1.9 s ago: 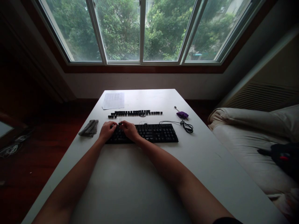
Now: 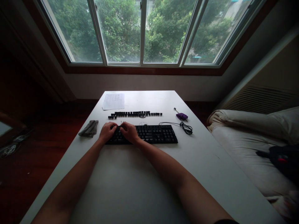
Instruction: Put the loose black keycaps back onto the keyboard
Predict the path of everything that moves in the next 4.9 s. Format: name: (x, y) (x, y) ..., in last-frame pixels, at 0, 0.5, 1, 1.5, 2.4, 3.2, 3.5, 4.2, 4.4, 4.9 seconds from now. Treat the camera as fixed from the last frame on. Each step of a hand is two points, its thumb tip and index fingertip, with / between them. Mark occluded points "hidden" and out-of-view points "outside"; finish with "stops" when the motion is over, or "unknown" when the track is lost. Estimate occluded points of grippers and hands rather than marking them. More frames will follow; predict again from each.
left hand: (116, 127)/(118, 126) (116, 127)/(117, 126) (116, 127)/(118, 126) (118, 132)/(121, 129) (120, 129)/(123, 127) (117, 128)/(120, 125) (116, 126)/(119, 123) (114, 125)/(115, 120) (115, 126)/(116, 122) (116, 126)/(116, 123)
right hand: (121, 128)/(121, 128) (118, 130)/(117, 129) (120, 127)/(119, 127) (124, 122)/(123, 125) stops

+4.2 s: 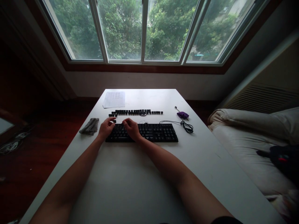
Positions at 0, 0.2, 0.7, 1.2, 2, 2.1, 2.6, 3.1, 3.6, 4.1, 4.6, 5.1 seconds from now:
black keycap: (114, 121) (115, 122) (115, 122) (115, 115) (118, 115) stops
left hand: (115, 123)/(116, 118) (115, 124)/(117, 120) (116, 124)/(116, 121) (114, 116)/(115, 113) (118, 117)/(119, 115) (118, 117)/(120, 115) (118, 116)/(120, 115) (118, 116)/(120, 115) (118, 117)/(119, 115) (118, 116)/(119, 115) (117, 116)/(117, 115) (117, 125)/(118, 124)

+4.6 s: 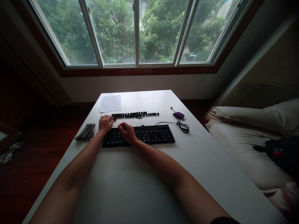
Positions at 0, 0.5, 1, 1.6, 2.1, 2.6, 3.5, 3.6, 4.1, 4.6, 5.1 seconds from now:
wire keycap puller: (119, 126) (120, 125) (122, 124) (124, 126) (126, 126) (123, 125) (121, 127) stops
left hand: (113, 120)/(113, 119) (113, 130)/(115, 129) (114, 131)/(116, 130) (116, 133)/(118, 132) (118, 135)/(119, 134) (117, 134)/(118, 134) (118, 136)/(119, 134) (119, 136)/(119, 134) (119, 135)/(119, 134) (119, 135)/(120, 133) (119, 134)/(120, 131)
right hand: (119, 126)/(119, 128) (121, 125)/(120, 125) (123, 125)/(122, 125) (124, 128)/(123, 127) (126, 127)/(123, 125) (124, 127)/(122, 126) (122, 130)/(120, 129) (122, 131)/(121, 130) (122, 131)/(121, 130) (125, 130)/(125, 129) (124, 130)/(124, 129)

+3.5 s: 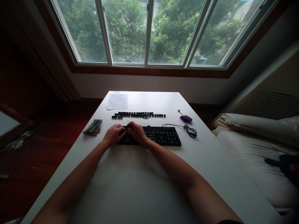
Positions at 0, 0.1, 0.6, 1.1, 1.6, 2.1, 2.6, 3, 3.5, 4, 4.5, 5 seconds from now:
black keycap: hidden hidden hidden (128, 128) (128, 128) (127, 127) (127, 127) (125, 126) (122, 118) (124, 117) stops
left hand: (125, 133)/(125, 131) (125, 133)/(125, 132) (125, 132)/(126, 132) (126, 132)/(126, 131) (125, 131)/(126, 129) (124, 130)/(128, 129) (124, 130)/(127, 128) (125, 129)/(127, 126) (122, 120)/(124, 117) (125, 118)/(126, 117) stops

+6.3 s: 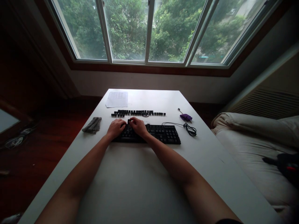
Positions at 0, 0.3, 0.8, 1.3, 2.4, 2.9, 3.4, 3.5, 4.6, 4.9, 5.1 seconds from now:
black keycap: hidden hidden hidden hidden (130, 125) (129, 125) (129, 124) (128, 124) (126, 115) stops
left hand: (125, 125)/(126, 124) (125, 125)/(126, 124) (125, 125)/(126, 124) (125, 125)/(127, 124) (125, 125)/(127, 124) (128, 128)/(129, 126) (127, 128)/(130, 127) (127, 127)/(130, 125) (126, 116)/(128, 115) stops

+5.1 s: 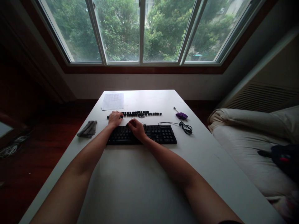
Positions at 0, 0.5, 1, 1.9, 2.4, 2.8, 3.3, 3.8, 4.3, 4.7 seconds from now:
left hand: (122, 118)/(123, 117) (122, 118)/(123, 116) (122, 118)/(124, 116) (124, 127)/(125, 126) (124, 127)/(125, 126) (124, 127)/(125, 126) (124, 127)/(125, 126) (123, 126)/(125, 126) (125, 128)/(126, 126) (126, 128)/(128, 126)

